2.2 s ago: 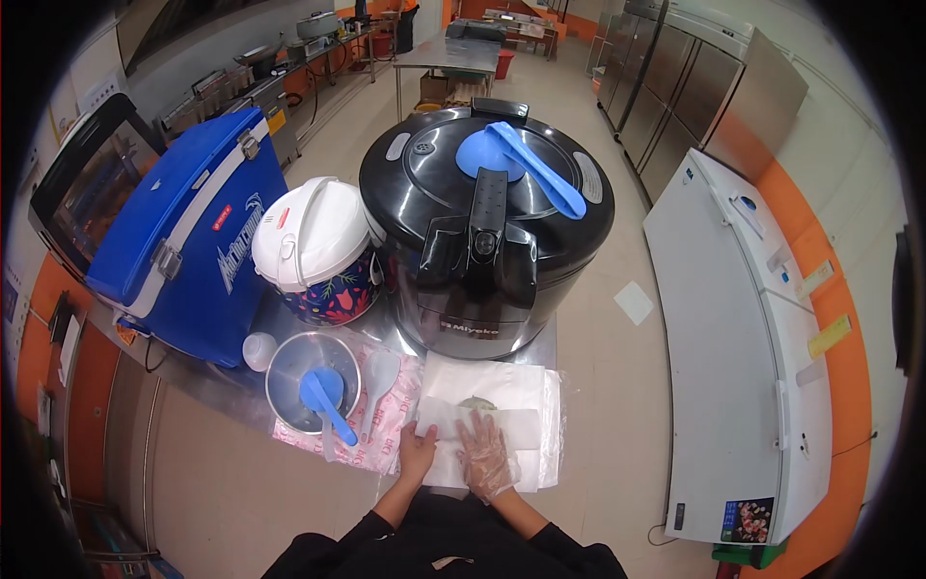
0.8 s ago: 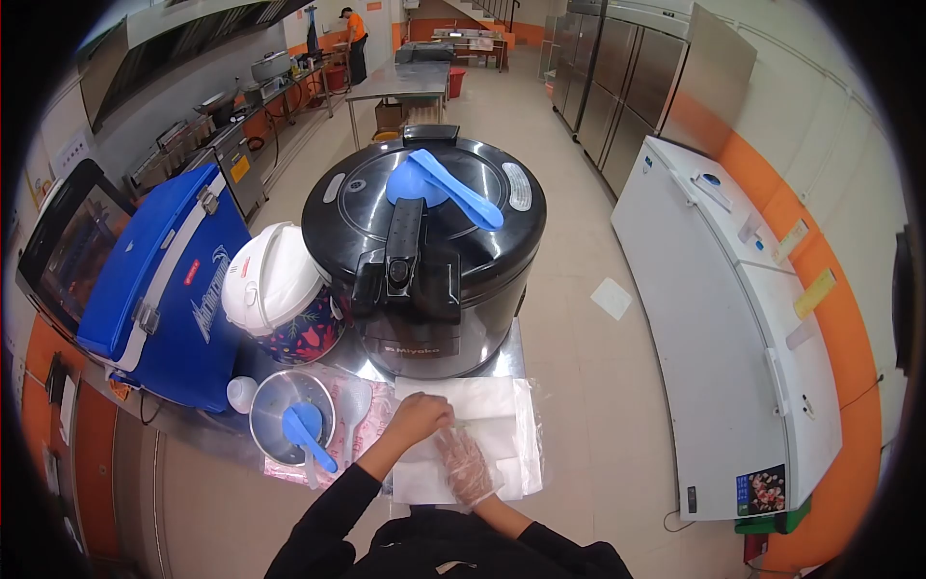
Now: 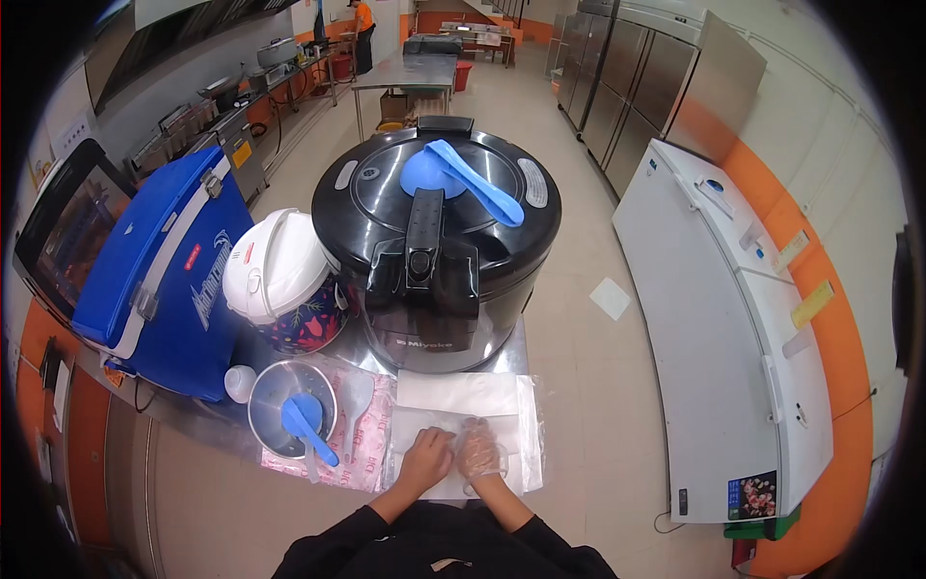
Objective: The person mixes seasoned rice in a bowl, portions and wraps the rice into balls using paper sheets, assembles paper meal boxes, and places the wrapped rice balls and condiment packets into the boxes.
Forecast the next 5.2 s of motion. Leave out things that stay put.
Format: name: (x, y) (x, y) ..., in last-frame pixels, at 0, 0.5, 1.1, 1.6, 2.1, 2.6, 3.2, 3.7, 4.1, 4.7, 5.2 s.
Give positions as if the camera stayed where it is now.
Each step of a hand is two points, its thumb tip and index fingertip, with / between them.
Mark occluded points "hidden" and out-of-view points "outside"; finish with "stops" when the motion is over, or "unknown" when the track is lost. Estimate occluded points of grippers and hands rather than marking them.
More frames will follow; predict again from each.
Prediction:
large paper-wrapped rice ball: (457, 441) (453, 434) (453, 433) (457, 436) (465, 433) (470, 481) (496, 485) (445, 475) (191, 530) (40, 407) hidden
blue cooler lid: (143, 236) (143, 236) (143, 236) (143, 236) (143, 236) (143, 236) (143, 236) (143, 236) (143, 236) (102, 227) (89, 197)
left hand: (444, 450)/(450, 434) (420, 432)/(423, 418) (420, 443)/(422, 428) (432, 433)/(436, 422) (440, 443)/(448, 429) (455, 486)/(463, 479) (378, 432)/(376, 413) (414, 466)/(413, 447) (174, 528)/(187, 507) (37, 399)/(42, 379) unknown
right hand: (460, 439)/(463, 428) (483, 436)/(486, 410) (480, 442)/(486, 437) (483, 439)/(483, 424) (509, 423)/(485, 419) (482, 449)/(450, 465) (509, 456)/(483, 473) (444, 460)/(430, 445) (143, 333)/(149, 325) (62, 235)/(65, 239) (56, 243)/(65, 245)

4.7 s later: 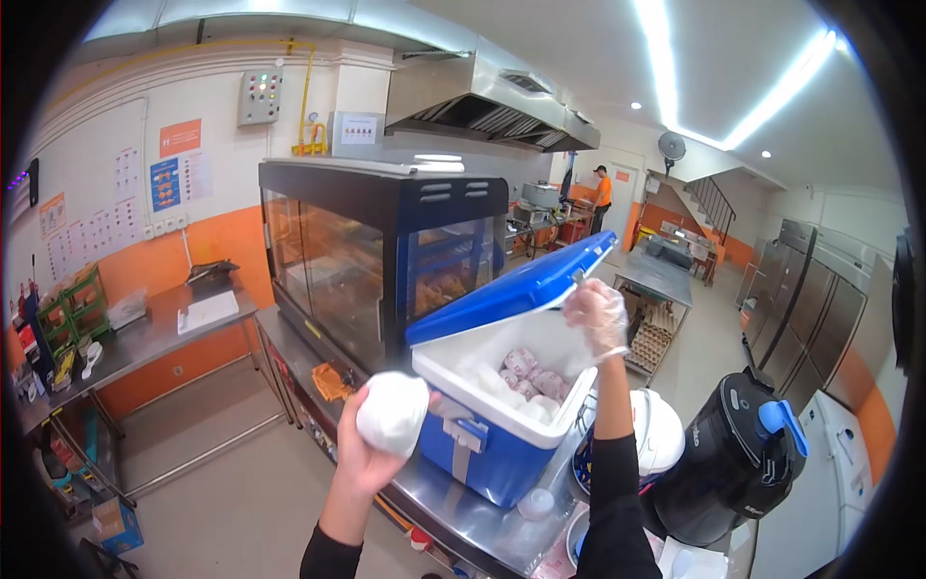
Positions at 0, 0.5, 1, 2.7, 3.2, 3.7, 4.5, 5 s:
large paper-wrapped rice ball: (392, 413) (419, 280) (414, 273) hidden (127, 432) (117, 357) (111, 349) (111, 349)
blue cooler lid: (514, 289) (507, 245) (498, 243) hidden hidden hidden hidden hidden
small paper-wrapped rice ball: hidden hidden hidden hidden (208, 316) (147, 343) (134, 338) (134, 338)
left hand: (364, 387)/(402, 378) (395, 252)/(441, 257) (389, 247)/(433, 249) unknown
right hand: (581, 289)/(576, 295) (519, 268)/(510, 277) (468, 398)/(484, 402) unknown

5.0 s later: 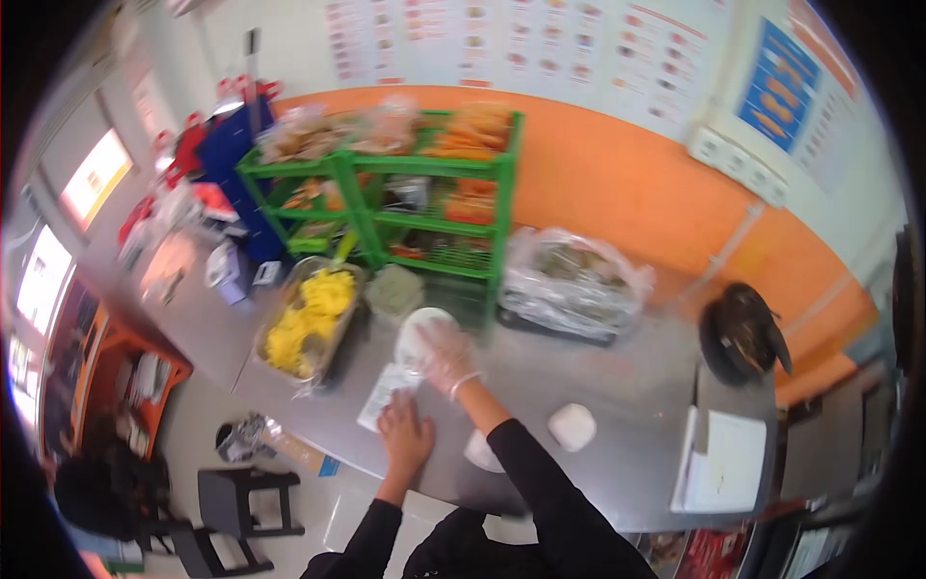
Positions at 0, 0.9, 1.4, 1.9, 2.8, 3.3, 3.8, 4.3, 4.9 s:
large red paper meal box: hidden hidden hidden hidden (710, 572) (717, 564) (554, 386) (545, 362) (525, 353)
small red paper meal box: hidden hidden hidden hidden outside outside (649, 400) (642, 394) (642, 394)
left hand: (425, 422)/(404, 394) (708, 560)/(703, 549) (710, 553)/(711, 542) (702, 558)/(702, 550) outside/(692, 578) outside (555, 397)/(554, 404) (511, 390)/(553, 334) (510, 290)/(508, 305)
right hand: (416, 365)/(420, 328) outside (693, 560)/(694, 558) (680, 575)/(684, 574) outside outside (679, 423)/(676, 419) (557, 409)/(564, 399) (533, 394)/(546, 381)

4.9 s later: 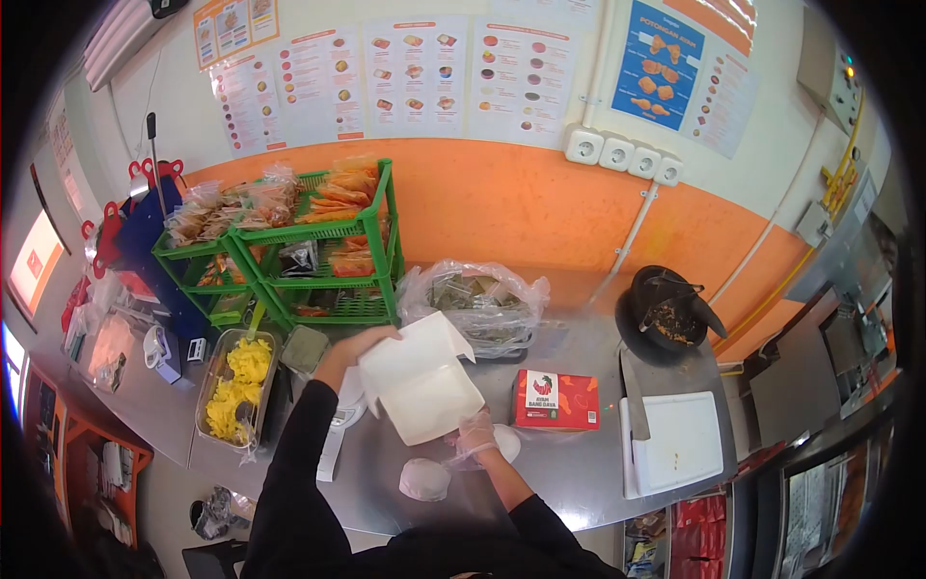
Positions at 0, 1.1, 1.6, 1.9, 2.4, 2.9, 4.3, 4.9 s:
large red paper meal box: (425, 388) (435, 421) (435, 421) (435, 421) (439, 419) (423, 395) (568, 568) (505, 449)
small red paper meal box: (557, 401) (574, 398) (589, 413) (591, 421) (581, 389) (542, 386) stops
left hand: (399, 332)/(404, 346) (581, 359)/(575, 367) (556, 394)/(563, 394) (588, 432)/(575, 420) (422, 439)/(419, 397) (394, 417)/(390, 389) (524, 560)/(532, 547) outside/(439, 513)
right hand: (452, 422)/(462, 408) (569, 434)/(577, 430) (619, 423)/(638, 414) (606, 420)/(590, 415) (604, 377)/(601, 377) (467, 399)/(467, 413) (603, 561)/(599, 537) (515, 477)/(516, 479)

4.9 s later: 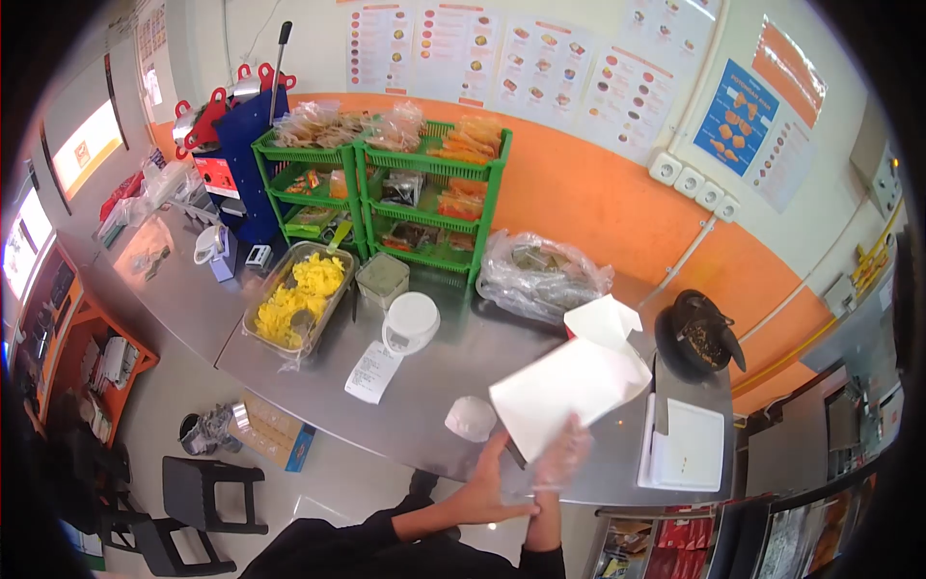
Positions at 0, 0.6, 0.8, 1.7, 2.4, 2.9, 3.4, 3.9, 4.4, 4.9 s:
large paper-wrapped rice ball: (470, 418) (470, 418) (470, 418) (477, 417) (491, 359) (486, 362) stops
small paper-wrapped rice ball: (544, 401) (544, 401) (544, 401) (555, 429) (602, 387) (600, 379) hidden hidden hidden hidden
large red paper meal box: (564, 394) (501, 321) (505, 330) stops
dark red sauce packet: hidden hidden hidden hidden hidden hidden hidden hidden (291, 118) (287, 259)
left hand: (533, 508)/(506, 433) (477, 380)/(459, 330) (471, 367)/(451, 331) (488, 428)/(459, 401) (500, 367)/(482, 342) (499, 370)/(471, 340) (398, 380)/(400, 369) (299, 199)/(300, 176) (289, 120)/(288, 115) (279, 251)/(271, 246)
right hand: (568, 421)/(565, 426) (494, 320)/(492, 324) (494, 331)/(490, 335) (549, 421)/(553, 409) (581, 394)/(599, 370) (589, 383)/(609, 362) (421, 289)/(452, 274) (403, 226)/(422, 219) (447, 201)/(447, 188) (451, 201)/(450, 194)

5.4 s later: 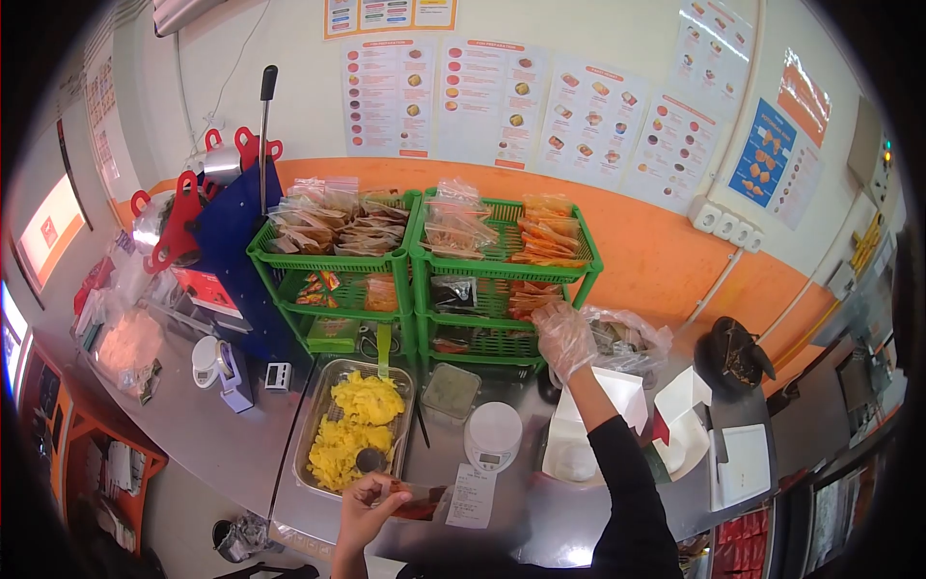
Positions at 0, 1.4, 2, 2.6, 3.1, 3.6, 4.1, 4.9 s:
dark red sauce packet: (417, 501) (466, 506) (478, 506) (470, 489) (478, 463) (602, 446) (609, 425) (602, 430)
orange sauce packet: (537, 304) (568, 465) (576, 497) hidden hidden (693, 519) (644, 530) (644, 529)
left hand: (406, 496)/(395, 492) (455, 501)/(449, 495) (468, 500)/(462, 493) (459, 481)/(456, 477) (465, 454)/(470, 451) (591, 445)/(595, 439) (610, 424)/(606, 426) (602, 430)/(597, 428)
right hand: (544, 324)/(540, 319) (570, 469)/(561, 440) (584, 493)/(568, 485) outside outside (694, 529)/(686, 516) (647, 529)/(642, 526) (649, 528)/(642, 526)

